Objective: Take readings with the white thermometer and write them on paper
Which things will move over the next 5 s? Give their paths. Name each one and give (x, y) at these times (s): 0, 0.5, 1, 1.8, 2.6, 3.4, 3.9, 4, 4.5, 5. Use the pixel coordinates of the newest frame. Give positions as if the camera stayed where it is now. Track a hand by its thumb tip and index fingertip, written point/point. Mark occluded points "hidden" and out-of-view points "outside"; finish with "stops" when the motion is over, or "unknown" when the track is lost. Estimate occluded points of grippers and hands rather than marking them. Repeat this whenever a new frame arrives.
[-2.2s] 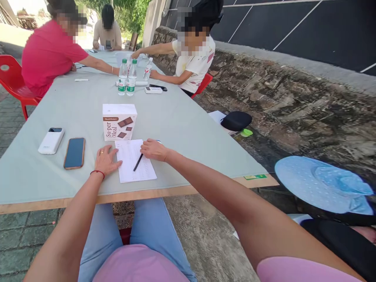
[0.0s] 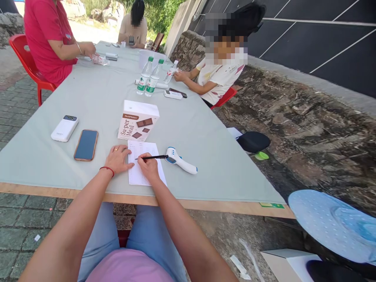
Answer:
white infrared thermometer: (181, 162) (181, 162) (181, 162) (181, 162) (181, 162) (181, 162) (186, 161) (174, 154) (156, 143) (143, 138)
left hand: (132, 164)/(131, 155) (132, 164)/(131, 155) (131, 164)/(131, 155) (132, 164)/(131, 155) (131, 164)/(130, 154) (127, 154)/(123, 145) (126, 133)/(121, 122) (126, 131)/(120, 122) (120, 128)/(117, 126) (122, 127)/(120, 126)
right hand: (140, 159)/(139, 160) (141, 159)/(140, 160) (141, 159)/(139, 160) (142, 159)/(141, 160) (142, 159)/(141, 160) (149, 157)/(142, 151) (165, 160)/(162, 147) (172, 161)/(170, 151) (145, 148)/(143, 152) (130, 142)/(128, 147)

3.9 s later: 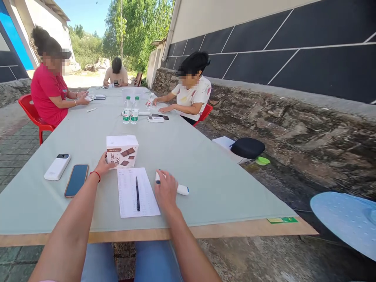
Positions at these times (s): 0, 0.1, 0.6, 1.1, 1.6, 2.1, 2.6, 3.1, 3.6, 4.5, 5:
white infrared thermometer: (175, 186) (165, 179) (136, 176) (126, 171) (127, 172) (125, 174) (133, 181) (144, 184) (167, 178) (172, 185) (172, 185)
black pen: (137, 193) (137, 193) (137, 193) (137, 193) (137, 193) (137, 193) (137, 193) (137, 193) (137, 193) (126, 194) (117, 204)
left hand: (118, 164)/(113, 153) (117, 162)/(112, 153) (111, 160)/(109, 157) (112, 159)/(111, 158) (112, 160)/(112, 158) (112, 160)/(110, 157) (112, 160)/(110, 157) (114, 162)/(109, 157) (122, 168)/(114, 158) (125, 183)/(118, 173) (129, 203)/(127, 189)
right hand: (160, 185)/(154, 172) (167, 186)/(164, 175) (134, 178)/(133, 182) (120, 173)/(120, 178) (120, 174)/(119, 179) (118, 179)/(119, 182) (124, 192)/(122, 188) (134, 193)/(132, 191) (168, 185)/(170, 178) (147, 188)/(147, 189) (133, 189)/(132, 189)

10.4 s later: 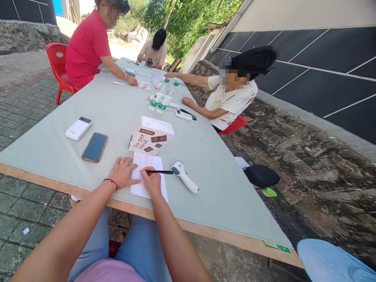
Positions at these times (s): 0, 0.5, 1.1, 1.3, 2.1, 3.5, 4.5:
white infrared thermometer: (185, 177) (185, 177) (185, 177) (185, 177) (185, 177) (178, 168) (160, 148)
left hand: (139, 182)/(137, 167) (139, 182)/(137, 168) (139, 182)/(137, 167) (139, 182)/(137, 167) (139, 182)/(137, 168) (138, 146)/(132, 131) (136, 142)/(134, 136)
right hand: (143, 171)/(142, 172) (143, 171)/(142, 172) (146, 171)/(145, 172) (145, 171)/(143, 172) (145, 171)/(143, 172) (177, 176)/(177, 171) (151, 150)/(148, 154)

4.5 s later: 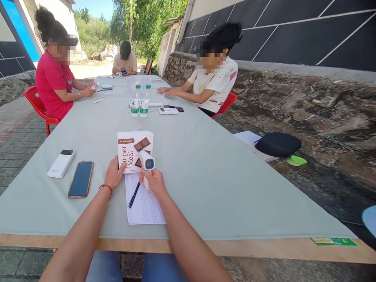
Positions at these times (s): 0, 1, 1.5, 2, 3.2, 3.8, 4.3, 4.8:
white infrared thermometer: (146, 166) (145, 168) (146, 186) (151, 221) (185, 196) stops
black pen: hidden hidden hidden hidden (155, 175) (156, 193) stops
right hand: (140, 168)/(139, 172) (138, 172)/(137, 176) (135, 197)/(134, 198) (132, 238)/(131, 228) (154, 183)/(154, 184) (142, 192)/(142, 191) stops

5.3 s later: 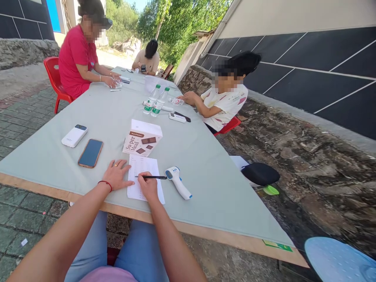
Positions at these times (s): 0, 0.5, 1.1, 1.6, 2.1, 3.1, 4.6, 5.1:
right hand: (140, 176)/(138, 177) (141, 176)/(139, 176) (141, 176)/(139, 177) (142, 176)/(140, 177) (143, 176)/(141, 176) (143, 177)/(141, 177) (155, 171)/(155, 166) (156, 172)/(148, 164)

